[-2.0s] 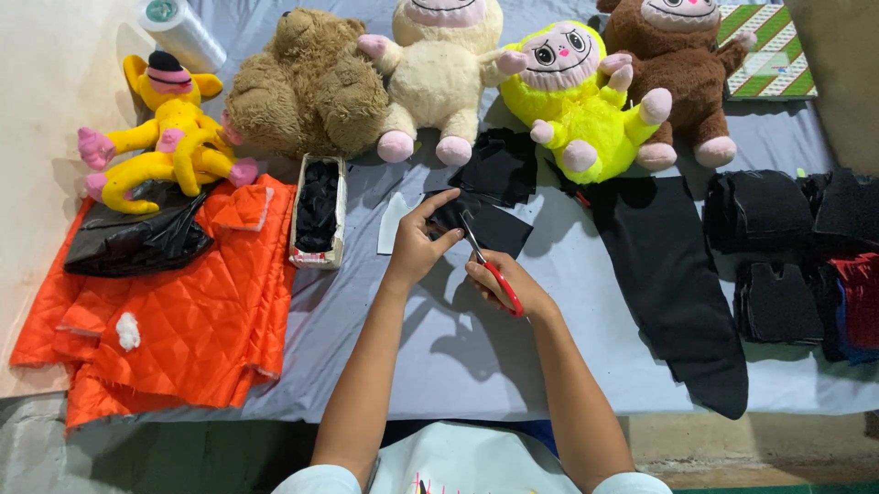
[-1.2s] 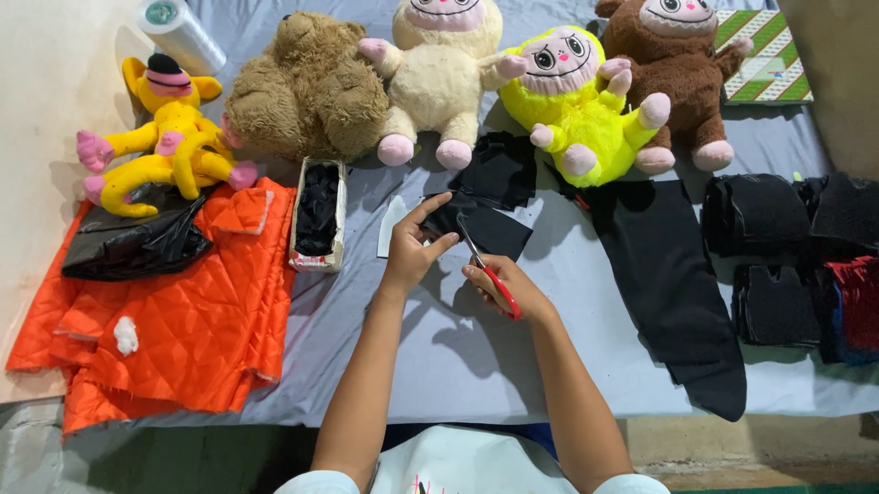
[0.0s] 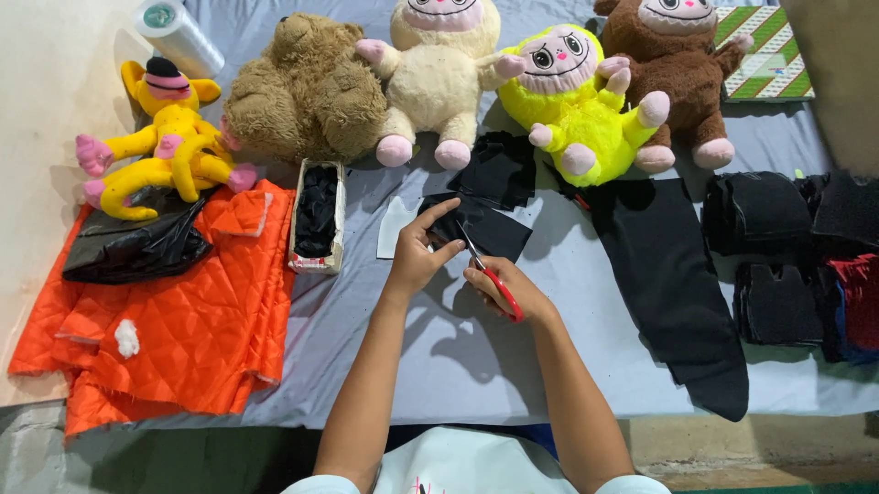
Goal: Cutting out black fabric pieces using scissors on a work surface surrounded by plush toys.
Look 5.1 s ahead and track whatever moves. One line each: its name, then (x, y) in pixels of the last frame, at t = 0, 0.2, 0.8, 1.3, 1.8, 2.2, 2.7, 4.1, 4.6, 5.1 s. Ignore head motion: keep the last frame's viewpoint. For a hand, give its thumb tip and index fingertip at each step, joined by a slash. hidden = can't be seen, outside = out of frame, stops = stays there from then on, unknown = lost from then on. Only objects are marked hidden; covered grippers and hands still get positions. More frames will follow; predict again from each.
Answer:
red-handled scissors: (488, 273) (488, 273) (489, 271) (490, 270) (491, 271) (493, 270) (502, 266) (507, 241) stops
long tapered black fabric strip: (499, 233) (497, 233) (498, 232) (495, 232) (498, 232) (501, 231) (492, 229) (451, 210) stops
small black fabric cutout: (445, 229) (446, 229) (449, 227) (450, 228) (453, 228) (456, 226) (445, 223) (467, 265) (470, 267) (468, 256)
left hand: (464, 243)/(458, 200) (463, 242)/(454, 200) (463, 245)/(450, 207) (464, 244)/(446, 206) (467, 241)/(444, 204) (469, 239)/(444, 203) (459, 239)/(437, 197) (469, 258)/(462, 248) (476, 253)/(480, 229) (465, 234)/(463, 218)
right hand: (464, 272)/(476, 291) (463, 271)/(475, 291) (465, 268)/(478, 288) (465, 265)/(478, 287) (466, 263)/(477, 287) (468, 261)/(476, 287) (490, 246)/(460, 255) (479, 247)/(477, 244) (486, 232)/(476, 236) (478, 235)/(475, 239)

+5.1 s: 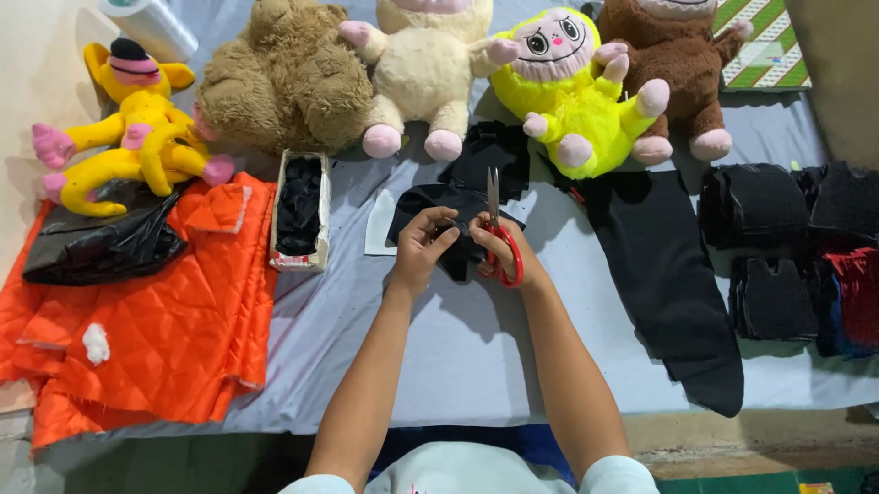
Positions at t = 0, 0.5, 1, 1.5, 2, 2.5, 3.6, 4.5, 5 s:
red-handled scissors: (497, 233) (501, 231) (502, 242) (492, 268) (486, 265) (483, 264) (481, 261) (501, 250) (540, 224)
small black fabric cutout: (460, 252) (458, 254) (447, 233) (441, 229) (441, 230) (443, 230) (444, 232) (449, 234) (474, 270)
left hand: (457, 229)/(454, 213) (457, 231)/(469, 226) (450, 230)/(445, 203) (453, 232)/(443, 195) (455, 237)/(447, 198) (460, 239)/(449, 196) (461, 244)/(445, 195) (461, 245)/(443, 195) (449, 235)/(455, 216)
right hand: (470, 230)/(466, 235) (471, 239)/(472, 231) (477, 241)/(474, 247) (464, 275)/(475, 275) (459, 271)/(472, 278) (457, 271)/(474, 276) (455, 263)/(471, 280) (471, 240)/(475, 258) (520, 200)/(520, 204)

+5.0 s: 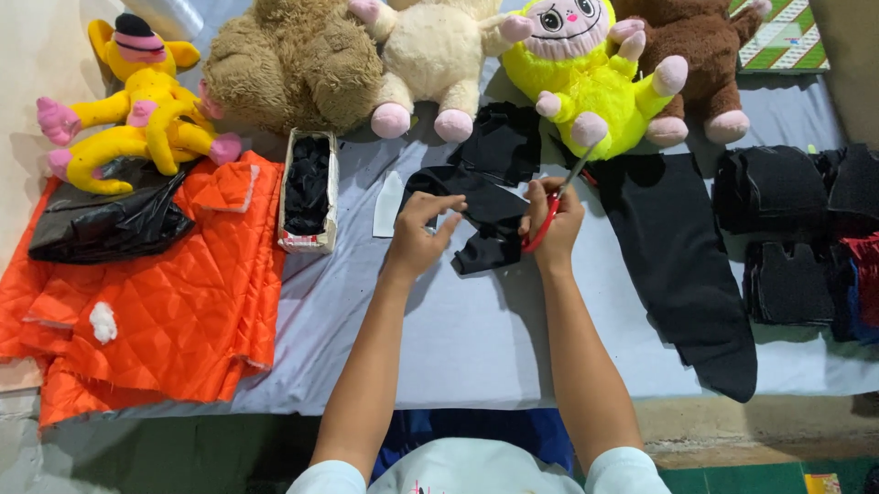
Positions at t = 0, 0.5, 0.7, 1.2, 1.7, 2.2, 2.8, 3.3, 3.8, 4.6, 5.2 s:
red-handled scissors: (554, 206) (556, 202) (551, 202) (546, 203) (518, 198) (522, 198) (541, 193) (475, 235) (472, 250) stops
long tapered black fabric strip: (470, 193) (470, 193) (470, 193) (470, 193) (470, 193) (470, 193) (470, 193) (470, 193) (470, 193) (470, 193) (463, 175)
small black fabric cutout: (485, 252) (485, 252) (485, 252) (485, 252) (485, 252) (485, 252) (460, 193) (433, 183) (448, 186) (481, 217) (498, 136)
left hand: (461, 216)/(468, 197) (472, 220)/(479, 202) (465, 219)/(474, 206) (465, 217)/(465, 211) (309, 160)/(310, 156) (453, 189)/(454, 178) (454, 197)/(460, 189) (399, 177)/(444, 159) (440, 179)/(470, 163) (464, 199)/(458, 169) (444, 187)/(444, 168)
right hand: (534, 181)/(534, 186) (539, 179)/(537, 189) (532, 179)/(533, 188) (528, 179)/(530, 187) (488, 198)/(518, 177) (497, 203)/(530, 165) (534, 194)/(545, 178) (483, 248)/(465, 226) (467, 264)/(466, 240) (500, 203)/(496, 200) (510, 136)/(526, 110)

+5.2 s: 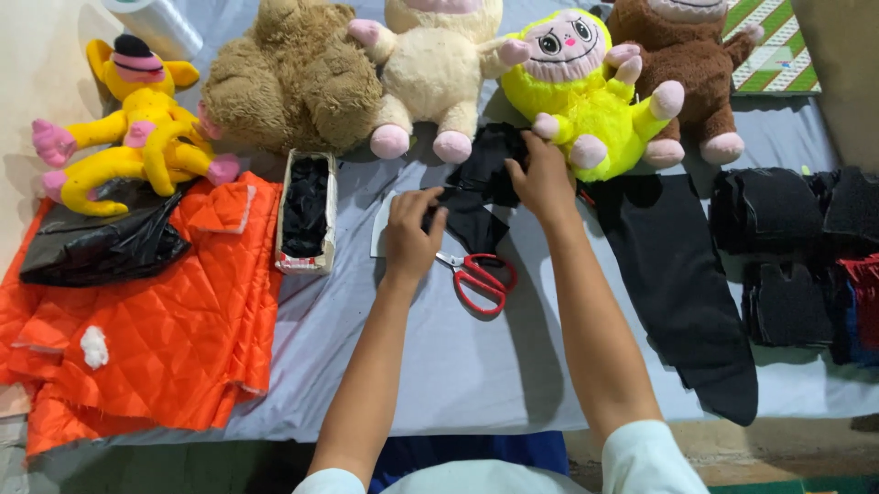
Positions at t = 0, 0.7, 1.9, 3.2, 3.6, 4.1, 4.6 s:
red-handled scissors: (470, 274) (533, 283) (588, 288) stops
long tapered black fabric strip: (464, 217) (454, 223) (500, 248) (490, 299) (486, 292) stops
left hand: (443, 209)/(442, 190) (448, 201)/(445, 214) (482, 262)/(489, 251) (468, 237)/(463, 225) (457, 227)/(452, 198) (467, 286)/(464, 237) (465, 311)/(467, 237)
right hand: (508, 158)/(523, 133) (540, 319)/(542, 279) (517, 215)/(530, 208) (501, 229)/(500, 214) (510, 220)/(513, 206) (494, 251)/(491, 230) (496, 300)/(485, 236)

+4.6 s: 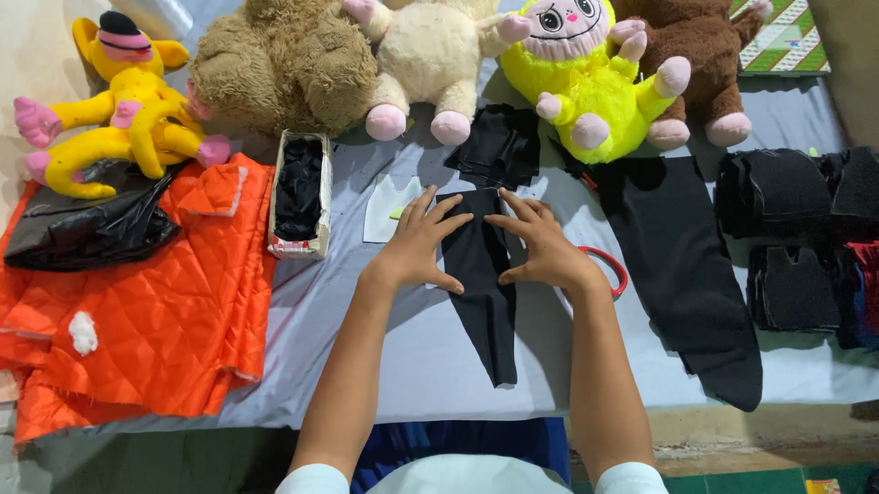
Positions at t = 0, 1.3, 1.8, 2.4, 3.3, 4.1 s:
white pattern template: (389, 211) (389, 211) (389, 211) (389, 211) (433, 202) (423, 216)
small yellow tailor's chalk: (396, 213) (393, 213) hidden hidden (486, 208) (492, 209)
left hand: (464, 296)/(466, 221) (407, 205)/(394, 185) (401, 202)/(381, 187) (379, 208)/(374, 194) (436, 192)/(431, 187) (398, 196)/(396, 170)
right hand: (496, 285)/(485, 219) (513, 189)/(519, 179) (507, 192)/(511, 188) (507, 193)/(509, 190) (487, 210)/(484, 202) (487, 210)/(493, 194)

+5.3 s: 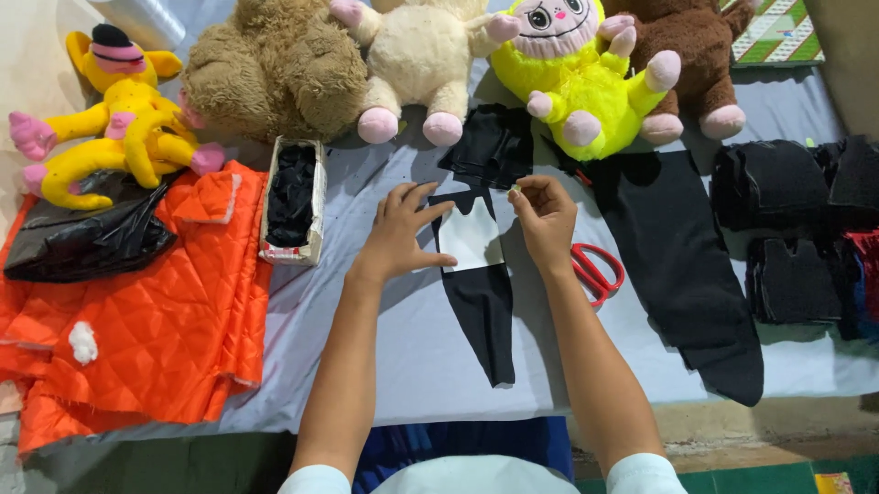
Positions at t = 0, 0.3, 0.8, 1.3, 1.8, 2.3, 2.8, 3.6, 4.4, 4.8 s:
small yellow tailor's chalk: (515, 189) (512, 189) (517, 191) hidden hidden hidden hidden (499, 204) (492, 206) (487, 208)
left hand: (456, 264)/(452, 208) (454, 264)/(448, 207) (455, 261)/(447, 205) (454, 248)/(441, 196) (453, 244)/(443, 201) (454, 243)/(439, 197) (453, 214)/(453, 196) (485, 240)/(480, 217) stops
right hand: (513, 189)/(518, 180) (510, 191)/(516, 181) (513, 191)/(520, 182) (500, 211)/(497, 200) (487, 227)/(476, 214) (486, 230)/(477, 213) (526, 193)/(523, 184) (502, 203)/(499, 199) (497, 208)/(492, 203) (496, 210)/(490, 205)

